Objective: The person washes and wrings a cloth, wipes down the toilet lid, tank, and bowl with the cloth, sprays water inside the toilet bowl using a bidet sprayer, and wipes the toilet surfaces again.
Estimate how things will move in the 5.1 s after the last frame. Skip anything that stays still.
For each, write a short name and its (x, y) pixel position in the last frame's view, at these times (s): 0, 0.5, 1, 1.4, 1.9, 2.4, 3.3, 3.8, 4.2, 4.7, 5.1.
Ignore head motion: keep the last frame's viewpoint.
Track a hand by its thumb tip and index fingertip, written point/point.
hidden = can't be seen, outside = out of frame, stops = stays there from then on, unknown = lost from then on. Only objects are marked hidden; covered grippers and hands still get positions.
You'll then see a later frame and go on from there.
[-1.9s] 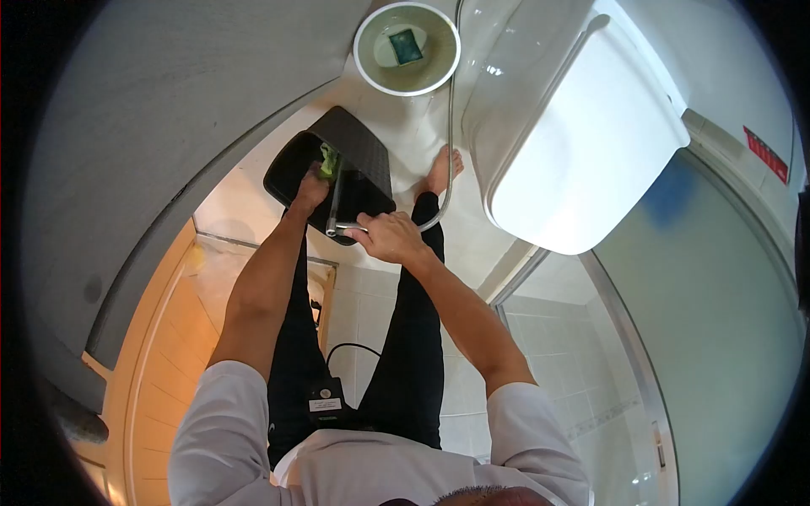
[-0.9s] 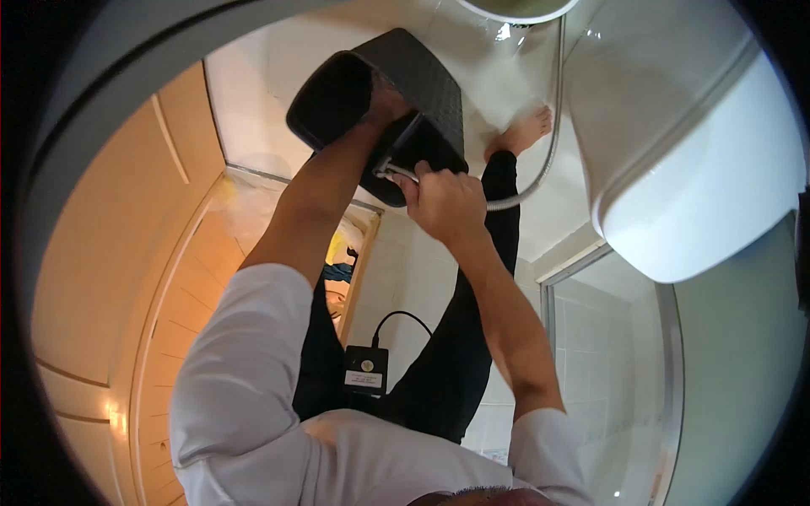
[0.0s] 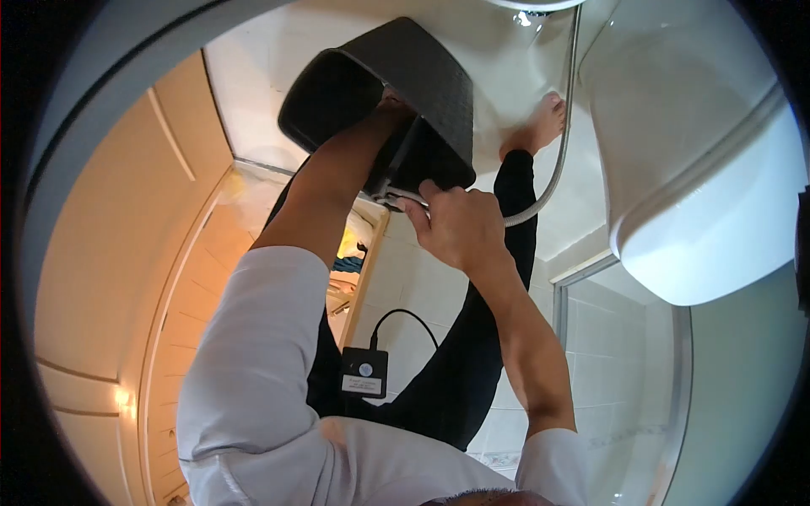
lime green cloth: hidden (412, 103) (412, 111) (411, 118) (393, 75) (406, 105) (387, 97) (379, 102) (387, 109) (385, 159) (402, 191)
chrome bidet sprayer: (404, 197) (400, 216) (404, 196) (407, 218) (395, 193) (400, 207) (407, 196) outside outside stops
left hand: (433, 94)/(427, 70) (416, 123)/(414, 86) (424, 80)/(421, 73) (415, 132)/(410, 94) (408, 90)/(404, 80) (405, 104)/(394, 94) (389, 101)/(389, 102) (381, 120)/(369, 96) (386, 136)/(366, 102) (367, 162)/(359, 134) (424, 160)/(422, 154)
right hand: (406, 199)/(431, 199) (398, 238)/(424, 229) (407, 199)/(430, 198) (396, 251)/(419, 232) (388, 205)/(412, 195) (395, 230)/(416, 217) (389, 239)/(420, 218) outside outside (389, 168)/(403, 120) (378, 194)/(392, 150)

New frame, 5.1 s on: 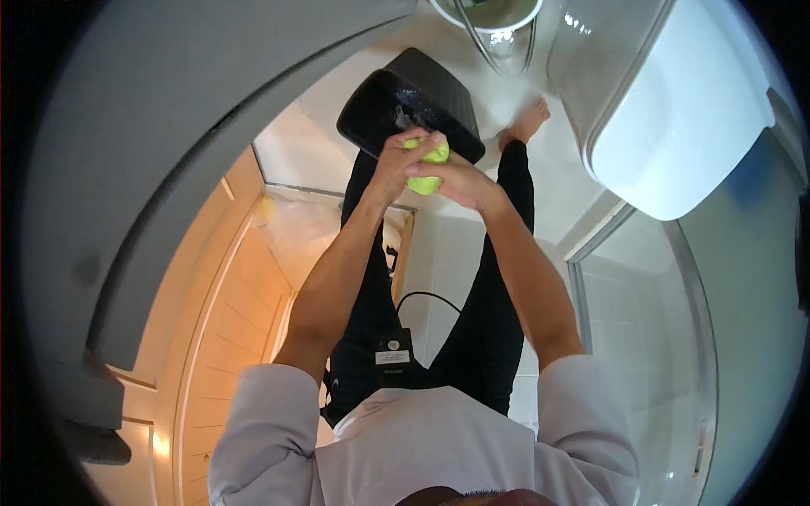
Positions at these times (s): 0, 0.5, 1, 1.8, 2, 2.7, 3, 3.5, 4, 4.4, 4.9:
lime green cloth: (427, 166) (412, 132) (455, 154) (603, 255) (722, 296) (664, 79) (743, 96) (759, 136) (772, 118) (758, 113) (760, 115)
left hand: (439, 142)/(436, 141) (423, 113)/(423, 119) (404, 117)/(409, 119) (604, 291)/(595, 286) (716, 302)/(725, 292) (609, 170)/(604, 161) (602, 178)/(593, 170) (592, 175)/(584, 171) (661, 149)/(655, 142) unknown
right hand: (412, 163)/(415, 141) (409, 162)/(414, 158) (417, 157)/(422, 149) (627, 247)/(629, 239) (713, 268)/(721, 257) (634, 132)/(646, 102) (712, 74)/(734, 67) (736, 110)/(757, 121) (757, 100)/(773, 107) (729, 91)/(751, 94) (734, 96)/(753, 97)

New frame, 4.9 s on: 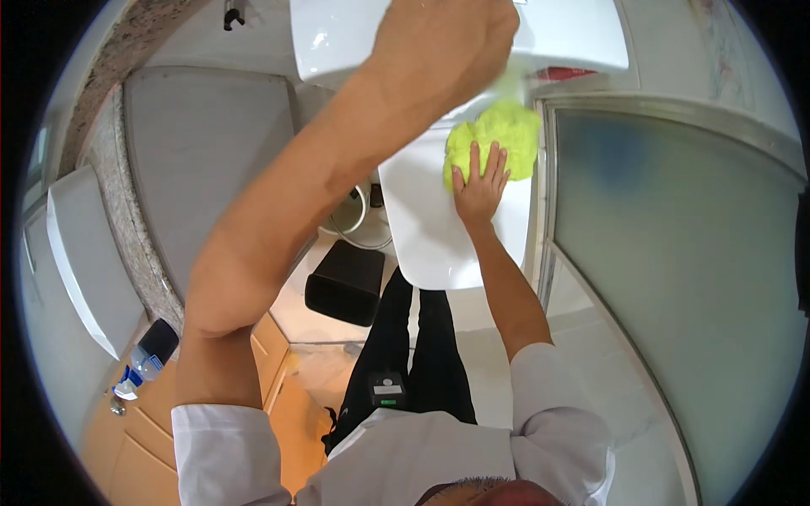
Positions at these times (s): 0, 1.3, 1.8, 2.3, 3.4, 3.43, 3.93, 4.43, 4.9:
lime green cloth: (495, 142) hidden hidden (492, 197) (512, 216) (513, 214) (500, 129) (507, 115) (505, 128)

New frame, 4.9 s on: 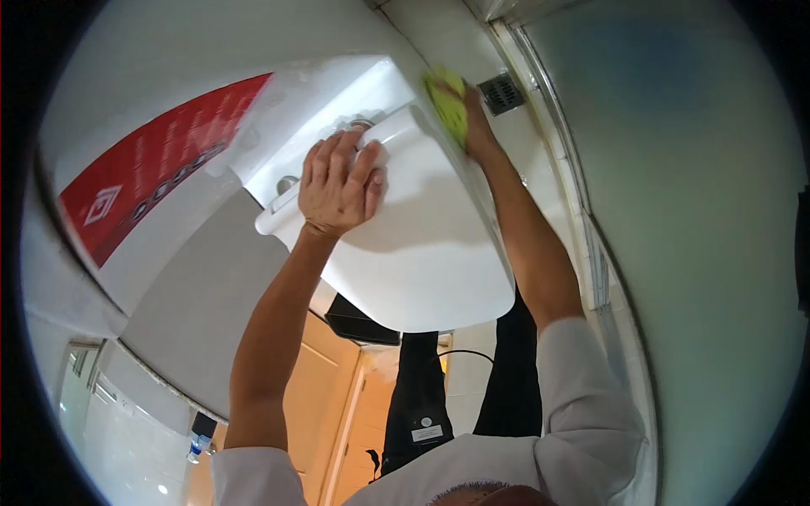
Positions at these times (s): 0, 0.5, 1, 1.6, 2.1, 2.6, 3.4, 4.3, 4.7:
lime green cloth: (447, 104) (395, 23) outside hidden (148, 456) (61, 325) (80, 278) (284, 144) (273, 131)
left hand: (374, 165)/(375, 138) (375, 169)/(377, 138) (373, 166)/(377, 134) (374, 172)/(374, 137) (191, 437)/(164, 360) unknown
right hand: (439, 79)/(432, 76) (381, 2)/(369, 10) outside unknown

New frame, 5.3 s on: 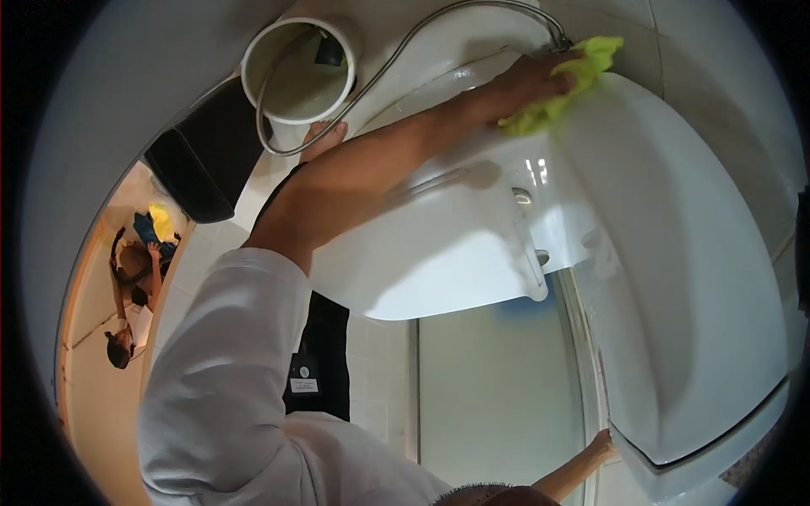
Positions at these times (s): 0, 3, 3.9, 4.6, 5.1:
lime green cloth: (564, 85) (356, 156) (323, 242) (302, 232) (329, 401)
left hand: (572, 87)/(565, 59) (337, 136)/(356, 133) (333, 215)/(341, 191) (294, 215)/(288, 196) (337, 432)/(319, 422)
right hand: (629, 422)/(645, 420) (655, 409)/(676, 405) (652, 409)/(671, 402) (667, 409)/(676, 394) (323, 395)/(373, 366)

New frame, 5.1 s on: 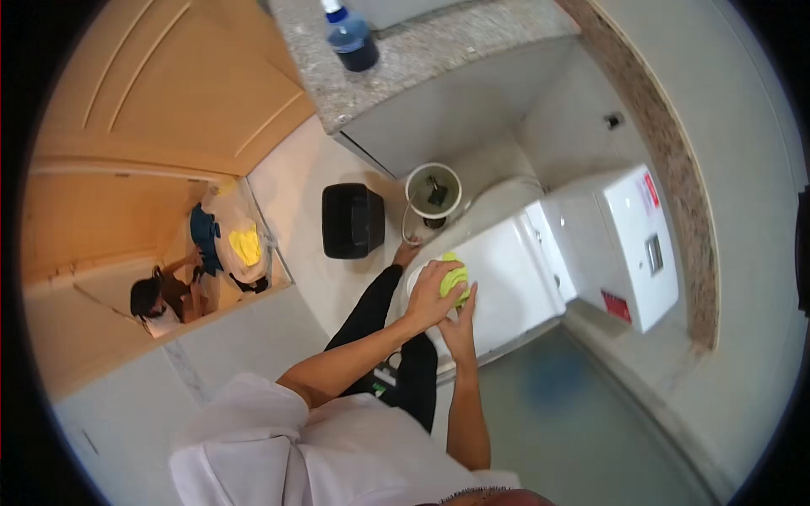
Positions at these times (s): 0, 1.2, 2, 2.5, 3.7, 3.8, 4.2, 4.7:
lime green cloth: (453, 280) (392, 342) (366, 317) (390, 296) (419, 284) (436, 283) (433, 307) (436, 333)
white toilet lid: (496, 281) (496, 281) (496, 281) (496, 281) (496, 281) (496, 281) (496, 281) (483, 292)
left hand: (462, 281)/(458, 262) (406, 335)/(412, 322) (383, 302)/(380, 308) (393, 291)/(392, 297) (390, 271)/(391, 272) (386, 272)/(388, 273) (423, 273)/(422, 265) (431, 283)/(420, 265)
right hand: (433, 307)/(476, 282) (379, 336)/(385, 318) (356, 313)/(361, 309) (380, 303)/(389, 304) (412, 294)/(407, 279) (430, 292)/(426, 277) (438, 307)/(437, 292) (429, 339)/(429, 326)

